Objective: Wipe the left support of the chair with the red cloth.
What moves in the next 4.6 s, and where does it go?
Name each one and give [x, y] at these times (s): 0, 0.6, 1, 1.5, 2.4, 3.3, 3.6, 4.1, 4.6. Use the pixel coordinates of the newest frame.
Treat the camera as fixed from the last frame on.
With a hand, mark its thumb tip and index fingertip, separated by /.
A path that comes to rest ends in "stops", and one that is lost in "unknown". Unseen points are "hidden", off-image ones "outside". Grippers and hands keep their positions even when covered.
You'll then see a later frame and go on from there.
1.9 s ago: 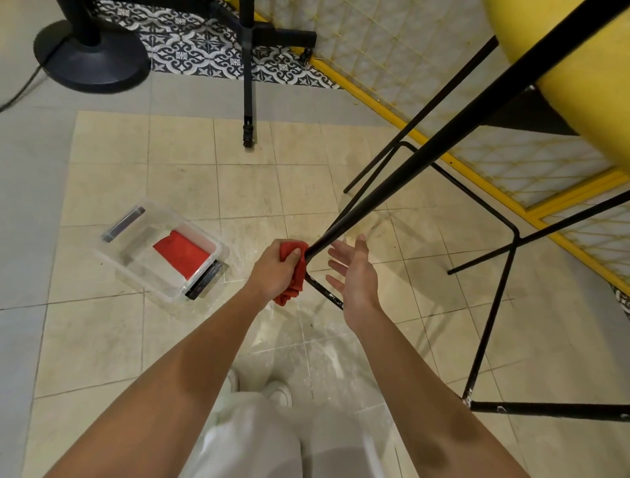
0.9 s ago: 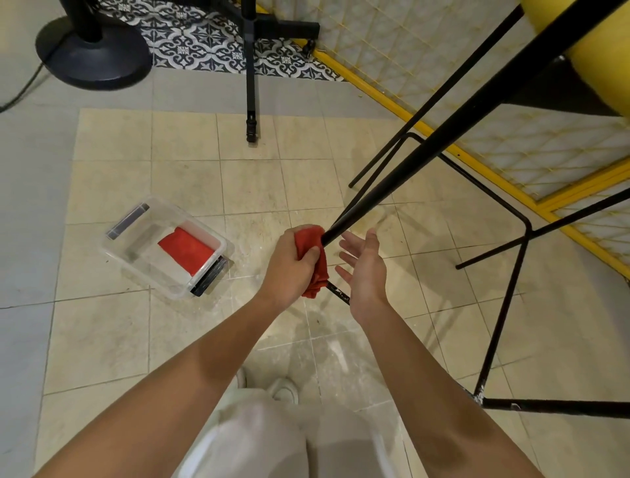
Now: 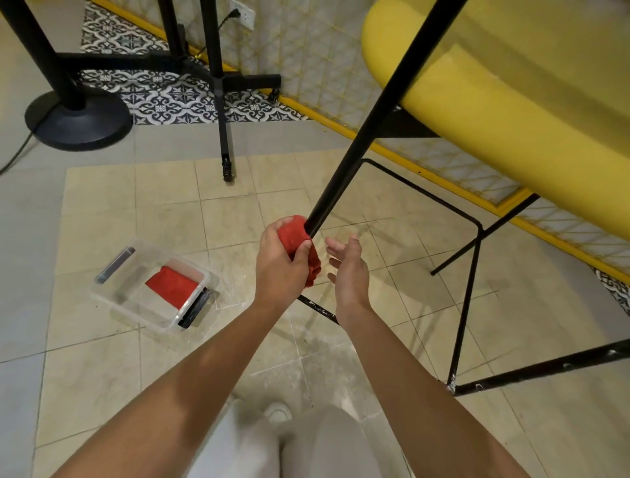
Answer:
red cloth: [299, 246] [309, 233] [308, 238] [281, 280] [276, 286] [267, 295] [269, 296] [268, 298] [264, 301]
left hand: [307, 238]/[297, 218] [322, 219]/[303, 197] [319, 225]/[303, 202] [282, 269]/[282, 255] [278, 277]/[275, 262] [266, 294]/[268, 277] [267, 296]/[269, 277] [268, 293]/[265, 278] [264, 295]/[265, 280]
right hand: [353, 233]/[319, 238] [365, 219]/[327, 220] [360, 226]/[323, 228] [333, 247]/[300, 251] [327, 260]/[297, 265] [306, 264]/[286, 265] [305, 265]/[285, 266] [304, 281]/[284, 289] [267, 294]/[274, 293]

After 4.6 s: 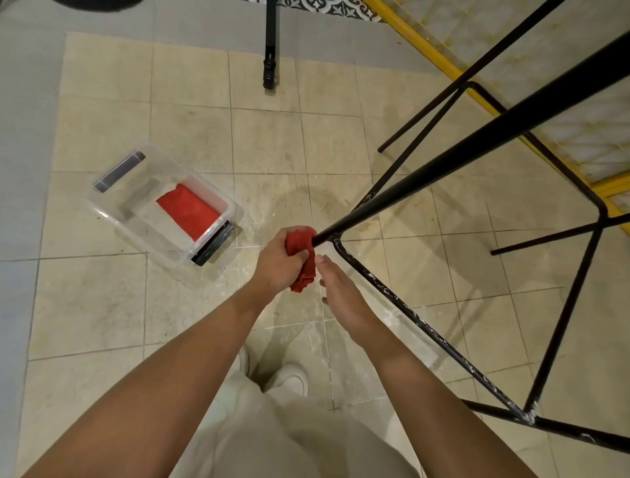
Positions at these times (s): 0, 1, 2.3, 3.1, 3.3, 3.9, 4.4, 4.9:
red cloth: [303, 257] [328, 264] [364, 205] [367, 196] [347, 209] [347, 246] [347, 238] [380, 218]
left hand: [305, 250]/[308, 230] [322, 234]/[321, 241] [320, 198]/[325, 190] [321, 200]/[328, 189] [323, 200]/[328, 190] [329, 205]/[334, 194] [319, 198]/[333, 192] [325, 196]/[334, 195]
right hand: [314, 252]/[318, 250] [351, 244]/[308, 261] [368, 218]/[365, 198] [368, 201]/[372, 183] [355, 221]/[346, 201] [355, 252]/[345, 235] [354, 247]/[349, 226] [385, 223]/[378, 200]

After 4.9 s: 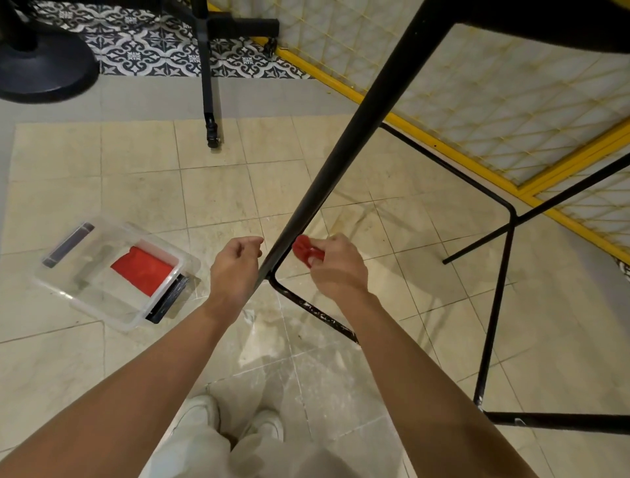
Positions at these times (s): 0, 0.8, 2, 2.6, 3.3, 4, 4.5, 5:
red cloth: [307, 250] [312, 226] [278, 290] [269, 292] [263, 290] [249, 320] [235, 320] [245, 296]
left hand: [251, 239]/[261, 237] [258, 231]/[266, 231] [252, 243]/[265, 237] [233, 252]/[245, 245] [226, 258]/[237, 252] [232, 301]/[231, 302] [223, 298]/[248, 303] [237, 279]/[236, 269]
right hand: [311, 254]/[304, 235] [310, 224]/[311, 208] [284, 287]/[265, 279] [283, 295]/[260, 278] [274, 303]/[264, 286] [242, 319]/[257, 294] [238, 304]/[237, 306] [262, 305]/[271, 298]

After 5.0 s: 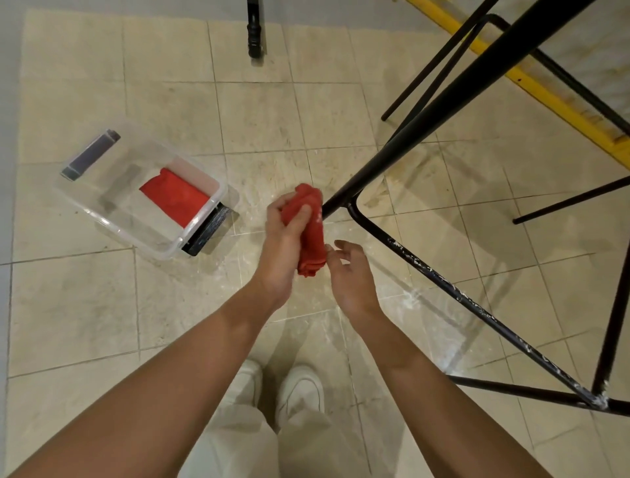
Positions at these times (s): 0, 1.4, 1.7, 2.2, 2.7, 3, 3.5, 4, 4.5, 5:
red cloth: [309, 230] [334, 215] [326, 220] [329, 222] [323, 223] [301, 237] [303, 237] [296, 238] [278, 252] [280, 257]
left hand: [303, 206]/[299, 195] [344, 203]/[321, 180] [341, 206]/[317, 184] [342, 205]/[319, 192] [319, 200]/[325, 189] [296, 211]/[303, 208] [297, 219]/[301, 210] [291, 215]/[295, 210] [275, 229]/[278, 228] [274, 239]/[274, 239]
right hand: [327, 244]/[333, 238] [360, 244]/[342, 244] [368, 244]/[350, 242] [369, 240]/[346, 242] [365, 228]/[346, 228] [350, 223]/[331, 224] [333, 231]/[312, 234] [337, 225]/[307, 224] [326, 236]/[298, 237] [328, 239]/[299, 240]

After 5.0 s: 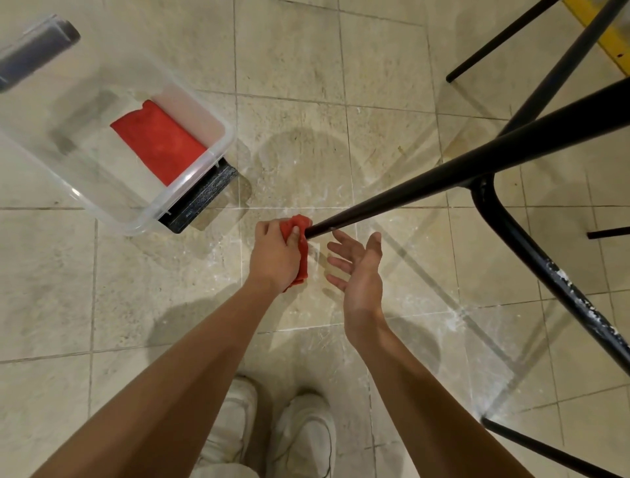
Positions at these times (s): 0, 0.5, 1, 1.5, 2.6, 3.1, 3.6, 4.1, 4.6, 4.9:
red cloth: [297, 247] [297, 252] [307, 248] [309, 272] [325, 248] [322, 249] [303, 263] [309, 262] [347, 257] [399, 248]
left hand: [293, 222]/[291, 221] [298, 219]/[297, 224] [309, 215]/[321, 218] [324, 235]/[294, 212] [299, 198]/[306, 201] [297, 207]/[300, 207] [297, 218]/[296, 215] [302, 220]/[296, 217] [325, 201]/[321, 196] [375, 177]/[364, 176]
right hand: [375, 234]/[330, 228] [365, 236]/[324, 231] [372, 230]/[328, 226] [331, 236]/[316, 239] [322, 222]/[345, 208] [322, 229]/[340, 209] [305, 235]/[309, 222] [310, 232]/[314, 217] [356, 212]/[367, 192] [424, 182]/[415, 196]

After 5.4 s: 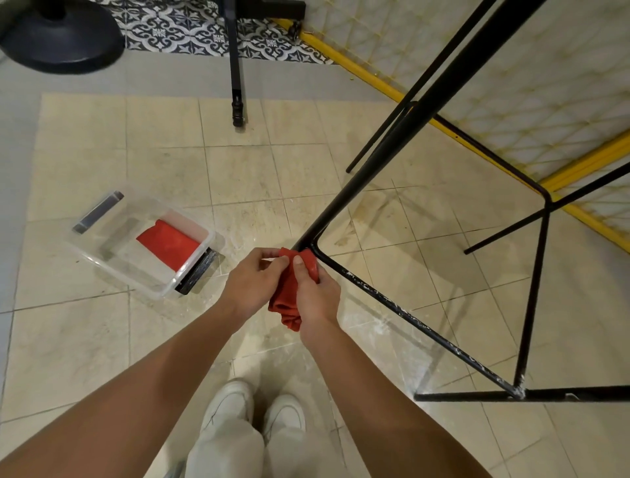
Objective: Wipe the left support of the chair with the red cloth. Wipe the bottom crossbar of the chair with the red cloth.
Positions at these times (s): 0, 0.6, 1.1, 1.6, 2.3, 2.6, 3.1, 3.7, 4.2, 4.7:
red cloth: [291, 286] [320, 250] [352, 255] [361, 278] [359, 274] [334, 262] [375, 282] [382, 283] [388, 286] [381, 282]
left hand: [284, 252]/[285, 250] [301, 245]/[302, 244] [322, 253]/[321, 246] [324, 261]/[321, 249] [327, 261]/[323, 248] [331, 260]/[326, 249] [352, 267]/[345, 253] [379, 280]/[375, 254] [381, 289]/[390, 275] [376, 281]/[387, 268]
right hand: [297, 254]/[294, 258] [320, 247]/[322, 227] [347, 248]/[350, 229] [361, 275]/[362, 268] [359, 273]/[362, 272] [338, 275]/[332, 247] [378, 290]/[373, 266] [403, 303]/[423, 264] [421, 318]/[429, 286] [417, 320]/[430, 287]

